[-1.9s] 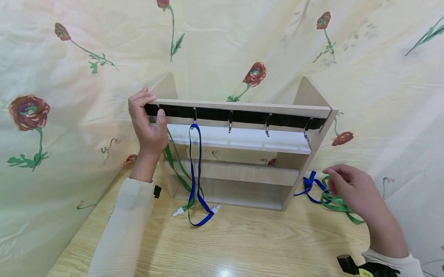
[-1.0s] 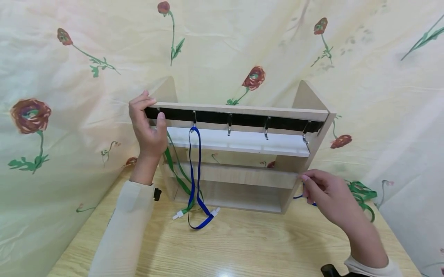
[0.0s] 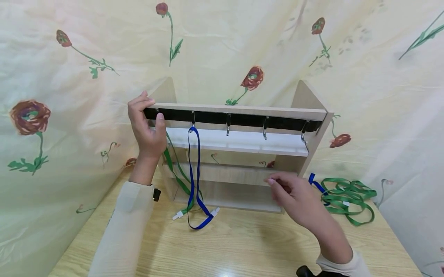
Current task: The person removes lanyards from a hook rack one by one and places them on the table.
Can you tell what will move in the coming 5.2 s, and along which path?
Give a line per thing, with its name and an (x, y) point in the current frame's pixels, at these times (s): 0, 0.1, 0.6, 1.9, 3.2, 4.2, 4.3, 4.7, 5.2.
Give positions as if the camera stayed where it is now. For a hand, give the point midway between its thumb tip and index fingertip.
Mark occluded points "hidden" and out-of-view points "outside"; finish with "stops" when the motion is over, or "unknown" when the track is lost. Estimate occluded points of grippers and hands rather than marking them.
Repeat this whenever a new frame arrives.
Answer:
blue lanyard: (196, 183) (196, 183) (196, 183) (196, 183) (190, 177) (211, 172) (212, 174) (214, 185) (239, 190)
right hand: (274, 183) (271, 184) (255, 186) (207, 173) (193, 184) (211, 181) (213, 181) (223, 182) (248, 183)

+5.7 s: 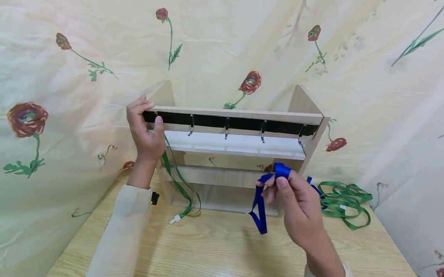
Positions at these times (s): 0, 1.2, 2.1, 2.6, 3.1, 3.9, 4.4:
blue lanyard: (263, 192) (323, 200) (358, 214) (361, 224) (345, 232) (334, 225) hidden
right hand: (281, 183) (346, 185) (377, 196) (367, 207) (353, 219) (346, 226) unknown

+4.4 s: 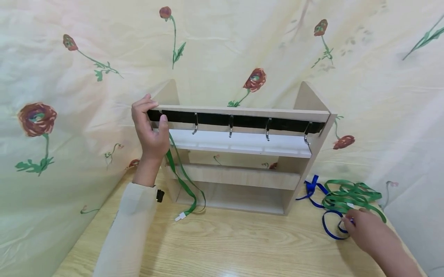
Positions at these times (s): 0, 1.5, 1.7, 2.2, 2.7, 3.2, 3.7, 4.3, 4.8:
green lanyard: (180, 179) (180, 179) (180, 179) (180, 179) (167, 155) (168, 156) (164, 156) (170, 167) (175, 170)

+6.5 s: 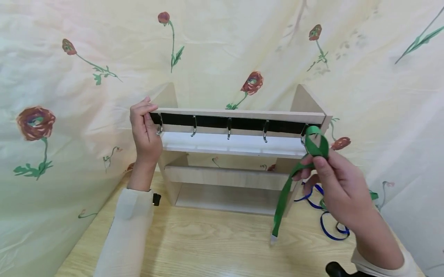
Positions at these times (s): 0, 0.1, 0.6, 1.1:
green lanyard: (293, 174) (301, 173) (337, 169) (338, 174)
right hand: (316, 163) (327, 163) (369, 160) (363, 164)

